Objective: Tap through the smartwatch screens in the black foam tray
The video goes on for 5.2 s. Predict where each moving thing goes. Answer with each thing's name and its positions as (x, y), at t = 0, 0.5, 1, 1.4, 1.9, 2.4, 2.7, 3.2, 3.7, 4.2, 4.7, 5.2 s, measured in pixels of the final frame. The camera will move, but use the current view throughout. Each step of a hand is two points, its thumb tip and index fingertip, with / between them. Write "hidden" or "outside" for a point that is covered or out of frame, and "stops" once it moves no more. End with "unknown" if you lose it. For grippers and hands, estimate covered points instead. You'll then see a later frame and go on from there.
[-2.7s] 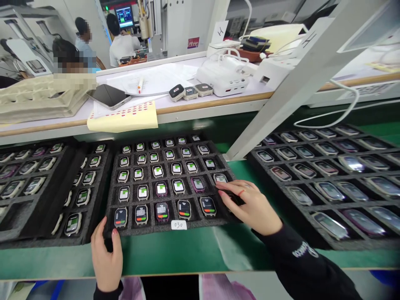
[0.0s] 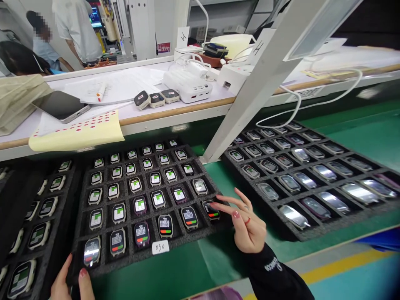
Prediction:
black foam tray of smartwatches labeled 030: hidden hidden (149, 196) (149, 196) (149, 197) (148, 197) (149, 197) (149, 198) (146, 201) (143, 202) (141, 204) (136, 206)
right hand: (235, 212)/(215, 206) (214, 197)/(199, 185) (211, 198)/(196, 186) (209, 200)/(193, 189) (209, 196)/(195, 189) (204, 204)/(187, 193) (191, 209)/(176, 197) (189, 209)/(173, 195) (159, 215)/(148, 209) (148, 220)/(135, 213) (136, 221)/(123, 213) (113, 232)/(102, 225)

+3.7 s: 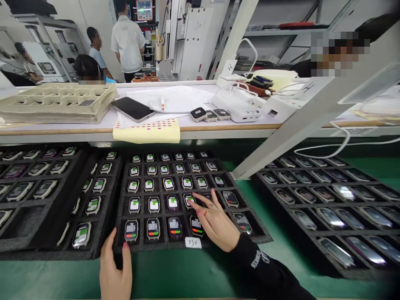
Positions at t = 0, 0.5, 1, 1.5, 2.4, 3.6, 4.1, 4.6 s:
black foam tray of smartwatches labeled 030: (181, 197) (179, 197) (178, 198) (175, 198) (173, 201) stops
left hand: (123, 243)/(114, 229) (124, 244)/(118, 230) (125, 245)/(119, 230) (125, 248)/(120, 231) stops
right hand: (199, 210)/(185, 203) (189, 212)/(175, 204) (177, 210)/(164, 201) (157, 215)/(145, 207) (132, 216)/(126, 210) (134, 192)/(129, 189) (148, 193)/(143, 190) (141, 191)/(135, 189)

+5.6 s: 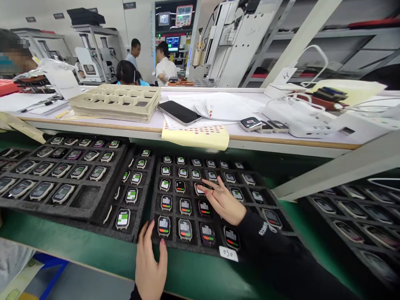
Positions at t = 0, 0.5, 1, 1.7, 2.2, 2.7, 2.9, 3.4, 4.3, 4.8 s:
left hand: (158, 240)/(153, 222) (158, 239)/(153, 222) (158, 241)/(152, 223) (158, 239)/(152, 222) (159, 237)/(149, 221) (158, 234)/(147, 219) (158, 233)/(147, 218) (158, 233)/(145, 218) (158, 230)/(143, 215) (149, 242)/(145, 231)
right hand: (205, 192)/(195, 191) (202, 189)/(191, 188) (167, 187)/(160, 187) (222, 192)/(209, 190) (232, 196)/(220, 197) (254, 198)/(237, 198) (250, 198)/(235, 200) (282, 198)/(260, 191) (281, 196)/(273, 185) (293, 206)/(272, 194)

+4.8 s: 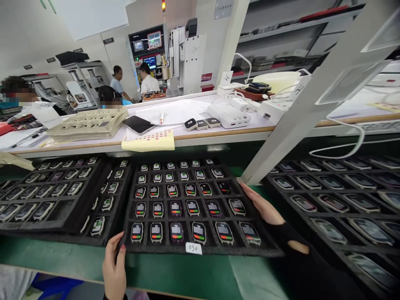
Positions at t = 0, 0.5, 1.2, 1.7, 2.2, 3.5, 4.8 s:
black foam tray of smartwatches labeled 030: (183, 205) (189, 228) (190, 228) (190, 228) (192, 230) stops
left hand: (120, 243)/(121, 235) (116, 248)/(117, 242) (136, 201)/(134, 192) (137, 201)/(134, 192) (139, 203)/(134, 194) (137, 190)/(137, 186) (135, 193)/(138, 188)
right hand: (246, 191)/(235, 183) (272, 223)/(262, 207) (245, 192)/(230, 187) (244, 192)/(229, 187) (220, 186)/(205, 184) (202, 173)/(188, 176) (170, 196)/(162, 197)

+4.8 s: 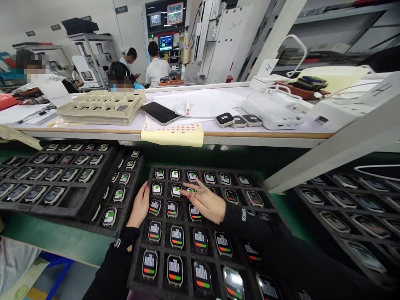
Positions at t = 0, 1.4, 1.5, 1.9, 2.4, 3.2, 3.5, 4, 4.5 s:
black foam tray of smartwatches labeled 030: (210, 233) (206, 227) (206, 227) (205, 226) (206, 226) stops
right hand: (189, 195)/(177, 194) (162, 180)/(155, 179) (162, 176)/(156, 176) (160, 176)/(154, 176) (176, 172)/(169, 174) (177, 175)/(172, 175) (184, 169)/(179, 174) (181, 168)/(177, 173) (198, 175)/(190, 177)

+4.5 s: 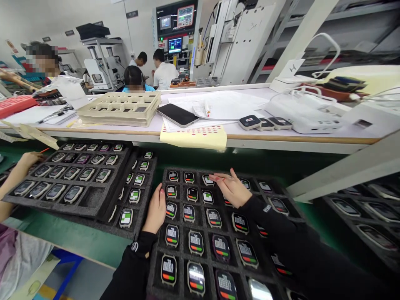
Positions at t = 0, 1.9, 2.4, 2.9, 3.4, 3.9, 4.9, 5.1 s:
black foam tray of smartwatches labeled 030: (229, 236) (215, 227) (185, 199) (229, 236) stops

